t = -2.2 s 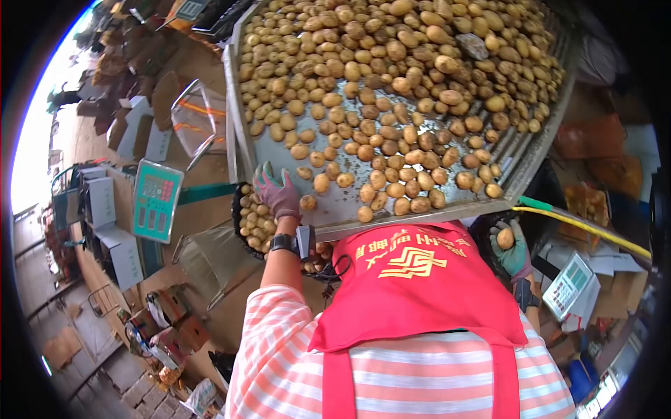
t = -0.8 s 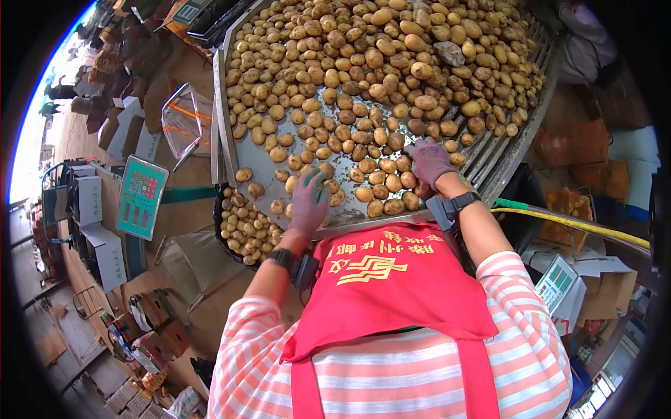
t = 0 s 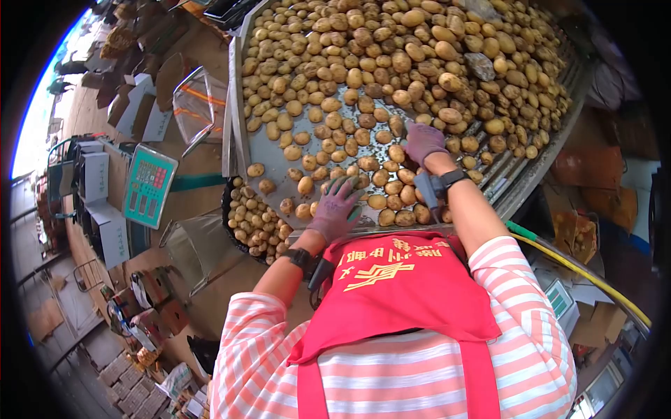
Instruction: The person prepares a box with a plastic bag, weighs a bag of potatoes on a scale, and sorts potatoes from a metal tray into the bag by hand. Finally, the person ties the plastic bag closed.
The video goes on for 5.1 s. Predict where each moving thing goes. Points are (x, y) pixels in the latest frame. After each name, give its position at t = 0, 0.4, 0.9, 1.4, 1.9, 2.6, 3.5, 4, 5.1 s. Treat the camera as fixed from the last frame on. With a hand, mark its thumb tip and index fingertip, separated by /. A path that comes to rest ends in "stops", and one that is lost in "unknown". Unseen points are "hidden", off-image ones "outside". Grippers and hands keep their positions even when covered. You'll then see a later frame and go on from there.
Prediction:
small brown potato: (423, 122) (464, 223) hidden hidden hidden hidden hidden hidden hidden
oval yellow potato: hidden hidden (424, 217) (256, 180) hidden hidden hidden hidden hidden
handful of potatoes: hidden hidden hidden hidden hidden hidden (362, 213) (349, 200) (247, 228)
left hand: (358, 213)/(359, 192) (346, 203)/(347, 186) (413, 203)/(424, 205) (262, 182)/(266, 175) (279, 185)/(281, 180) (278, 217)/(268, 208) (344, 233)/(322, 195) (341, 225)/(317, 189) (248, 233)/(246, 224)
right hand: (405, 142)/(408, 126) (468, 214)/(458, 212) (441, 224)/(435, 209) (470, 207)/(470, 200) (476, 209)/(492, 189) (450, 223)/(465, 183) (390, 225)/(398, 184) (367, 221)/(368, 185) (253, 239)/(240, 212)

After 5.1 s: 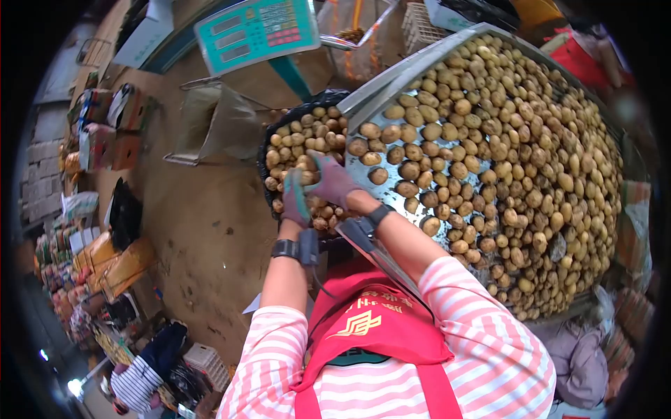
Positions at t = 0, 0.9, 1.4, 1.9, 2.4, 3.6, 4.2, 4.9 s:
handful of potatoes: hidden hidden hidden (431, 206) (425, 197) (309, 197) hidden hidden
a few potatoes: hidden hidden hidden hidden hidden hidden (402, 209) (305, 183)
left hand: (302, 176)/(305, 165) (388, 176)/(377, 149) (383, 174)/(369, 147) (399, 168)/(375, 146) (418, 199)/(399, 178) (298, 196)/(307, 194) (294, 222)/(297, 219) (293, 241)/(297, 238)
right hand: (307, 190)/(317, 153) (449, 230)/(475, 200) (447, 227)/(473, 205) (440, 230)/(464, 191) (421, 218)/(442, 185) (311, 204)/(306, 178) (392, 217)/(397, 199) (304, 192)/(308, 167)

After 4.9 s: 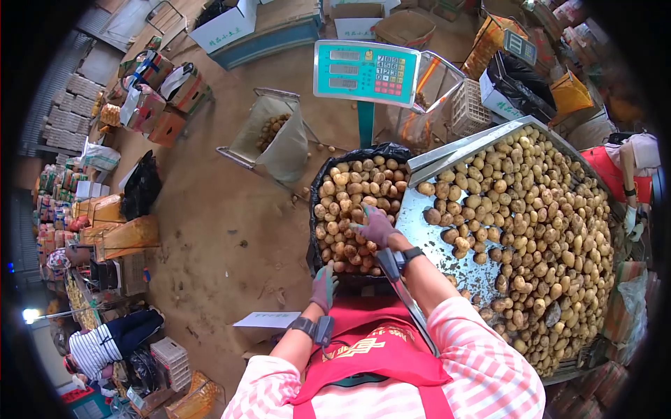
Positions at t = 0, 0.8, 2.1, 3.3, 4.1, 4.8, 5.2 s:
long metal gate bar: (458, 154) (458, 154) (430, 181) (405, 232) (431, 242) stops
small yellow potato: hidden hidden hidden hidden hidden (314, 201) (282, 197)
left hand: (329, 267)/(332, 266) (353, 250)/(351, 246) (423, 243)/(405, 220) (330, 256)/(330, 239) (305, 201)/(299, 201) (317, 202)/(319, 204) (284, 196)/(291, 198)
right hand: (358, 225)/(365, 205) (422, 280)/(422, 268) (442, 206)/(451, 196) (416, 274)/(432, 255) (377, 272)/(393, 260) (305, 201)/(322, 197) (275, 197)/(289, 192)

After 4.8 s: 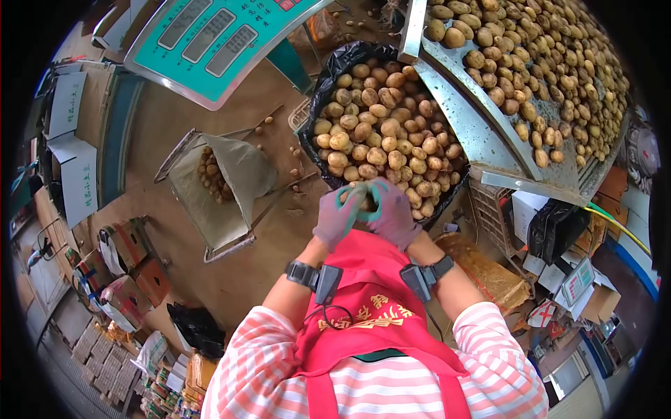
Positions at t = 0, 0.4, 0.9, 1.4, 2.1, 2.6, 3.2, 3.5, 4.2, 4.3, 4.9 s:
black plastic bag: (380, 134) (380, 134) (380, 134) (380, 134) (379, 150) (380, 157) (387, 156) (385, 168) (385, 166) (403, 161) (404, 159)
small yellow potato: (356, 197) (320, 230) (347, 202) hidden hidden hidden hidden hidden hidden hidden hidden
left hand: (358, 193)/(357, 191) (318, 225)/(322, 215) (339, 194)/(343, 183) (384, 167)/(390, 146) (314, 161)/(312, 152) (288, 126)/(293, 126) (390, 242)/(387, 240) (393, 140)/(371, 111) (355, 241)/(356, 232) (373, 238)/(376, 226) (422, 165)/(419, 149)
right hand: (353, 211)/(363, 187) (319, 241)/(323, 220) (352, 192)/(344, 192) (421, 151)/(434, 132) (444, 209)/(451, 200) (492, 190)/(487, 183) (433, 227)/(426, 226) (477, 189)/(479, 184) (448, 217)/(465, 199) (443, 193)/(470, 167) (406, 199)/(412, 191)

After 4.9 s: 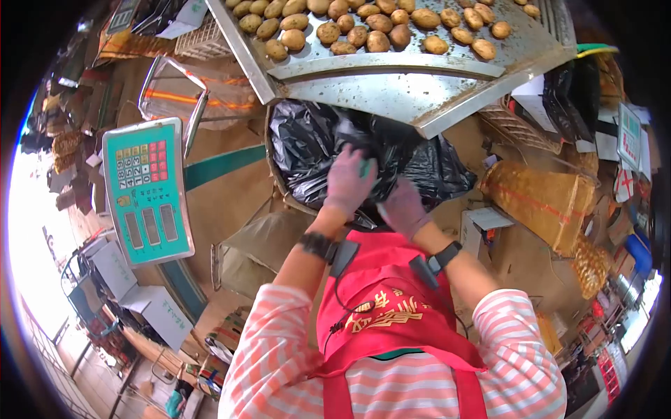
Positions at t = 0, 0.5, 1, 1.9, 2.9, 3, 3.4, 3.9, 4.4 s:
black plastic bag: (362, 162) (354, 166) (353, 172) (351, 161) (351, 159) (348, 159) (354, 158) (361, 151) (363, 157)
brown cardboard box: (359, 168) (359, 168) (359, 168) (359, 168) (359, 168) (359, 168) (359, 168) (399, 160) (376, 160)
left hand: (372, 162)/(360, 149) (378, 190)/(387, 172) (337, 219)/(327, 183) (391, 141)/(375, 129) (379, 156)/(379, 133) (383, 153)/(380, 133) (383, 151)/(374, 135) (373, 150)/(365, 131) (380, 156)/(376, 136)
right hand: (383, 199)/(383, 187) (424, 182)/(434, 174) (373, 158)/(373, 150) (411, 159)/(410, 144) (385, 166)/(390, 144) (418, 164)/(427, 148) (426, 206)/(434, 202) (436, 172)/(449, 164) (440, 167)/(437, 167)

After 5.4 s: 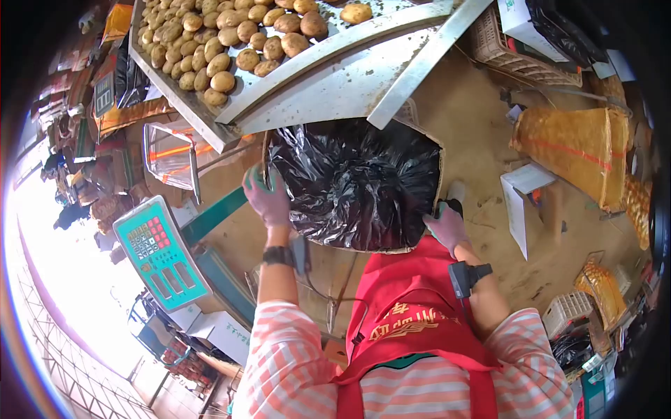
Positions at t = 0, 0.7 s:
brown cardboard box: (354, 183) (364, 172)
left hand: (268, 171)/(253, 165) (268, 156)/(261, 164)

